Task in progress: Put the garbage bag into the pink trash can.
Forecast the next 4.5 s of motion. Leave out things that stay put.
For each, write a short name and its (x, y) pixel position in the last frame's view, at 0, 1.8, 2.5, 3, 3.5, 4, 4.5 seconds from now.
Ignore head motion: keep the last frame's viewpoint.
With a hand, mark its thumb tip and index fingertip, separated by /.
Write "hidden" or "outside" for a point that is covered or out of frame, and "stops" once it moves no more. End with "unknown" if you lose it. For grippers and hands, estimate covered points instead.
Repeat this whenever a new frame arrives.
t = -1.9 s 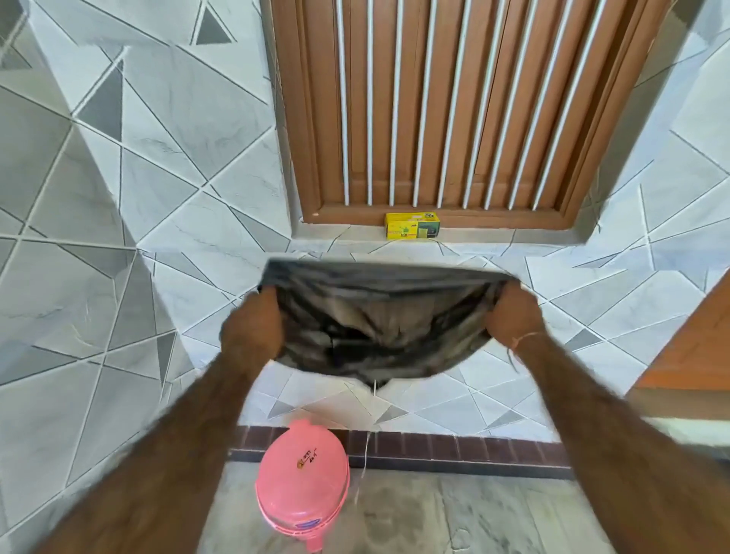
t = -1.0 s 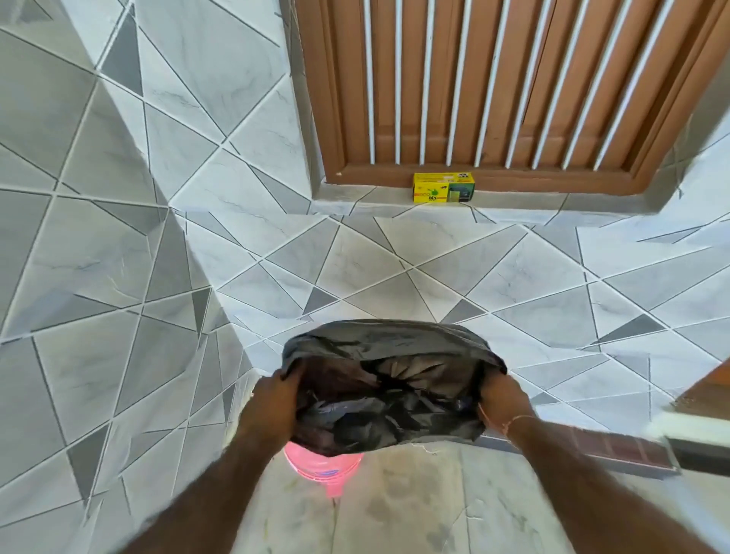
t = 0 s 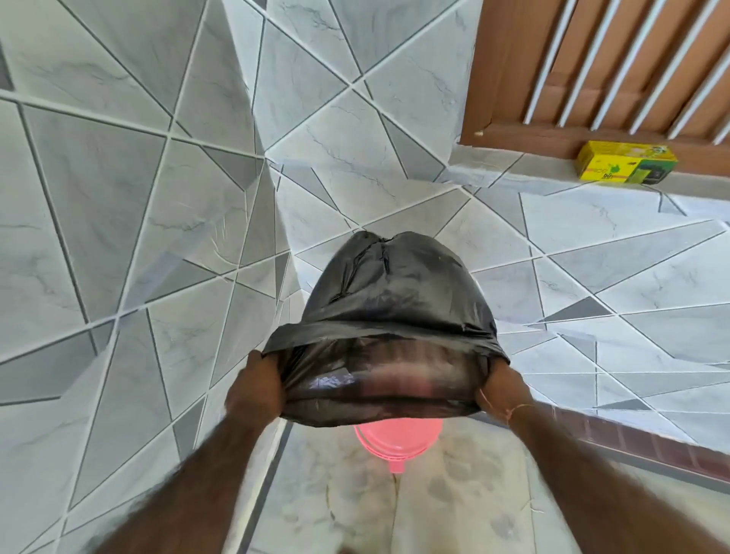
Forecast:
black garbage bag: (388, 337) (370, 404) (396, 417) (393, 412) (394, 385) (396, 390) (391, 382)
left hand: (276, 378)/(273, 363) (272, 450)/(279, 446) (351, 437)/(354, 421) (341, 413)/(347, 402) (346, 388)/(337, 363) (347, 396)/(337, 365) (338, 393)/(342, 368)
right hand: (481, 384)/(489, 371) (444, 420)/(449, 416) (445, 426)/(446, 432) (447, 393)/(450, 399) (442, 394)/(449, 386) (443, 390)/(447, 383) (448, 391)/(449, 385)

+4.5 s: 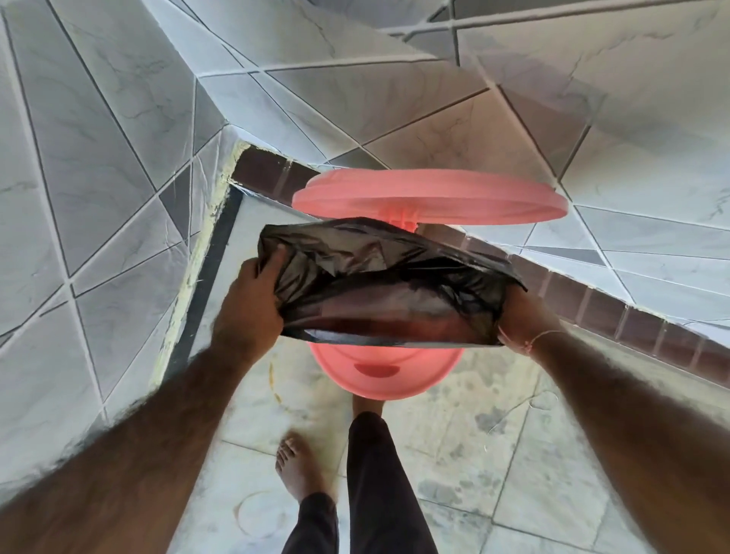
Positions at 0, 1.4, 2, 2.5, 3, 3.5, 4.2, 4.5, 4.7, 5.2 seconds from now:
black garbage bag: (388, 286) (390, 328) (389, 313) (386, 318) (389, 317) (393, 318) (390, 320) (387, 318) (386, 316) (379, 317)
left hand: (267, 307)/(279, 246) (293, 322)/(294, 294) (336, 246)/(327, 249) (325, 242)/(328, 269) (300, 295)/(305, 303) (337, 339)/(339, 345) (399, 454)/(405, 441) (381, 430)/(381, 402) (339, 395)/(337, 382) (348, 334)/(355, 322)
right hand: (502, 318)/(504, 298) (485, 309)/(482, 305) (446, 246)/(457, 261) (462, 275)/(452, 276) (477, 292)/(474, 296) (488, 319)/(480, 306) (486, 328)/(483, 317) (472, 325)/(468, 326) (467, 327)/(459, 317) (436, 309)/(437, 308)

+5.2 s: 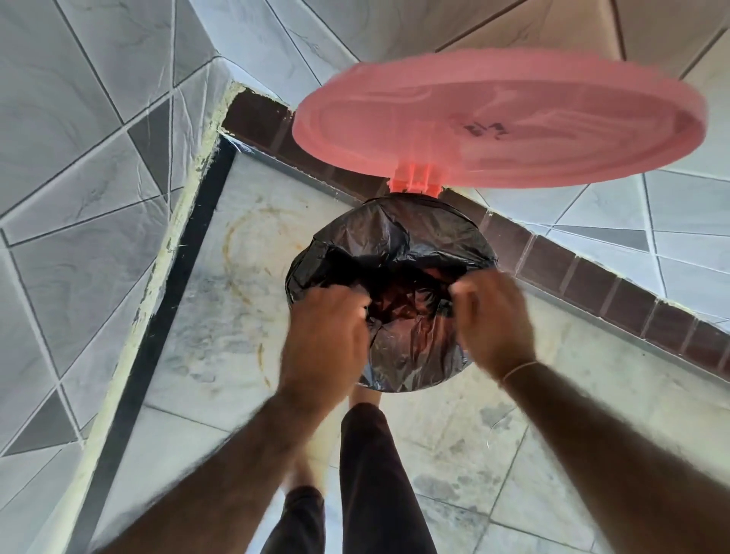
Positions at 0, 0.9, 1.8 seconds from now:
black garbage bag: (394, 292) (397, 294) (412, 322)
left hand: (355, 311)/(363, 297) (301, 293)/(308, 294) (276, 113)/(299, 125)
right hand: (460, 288)/(460, 287) (488, 291)/(507, 289) (700, 147)/(599, 167)

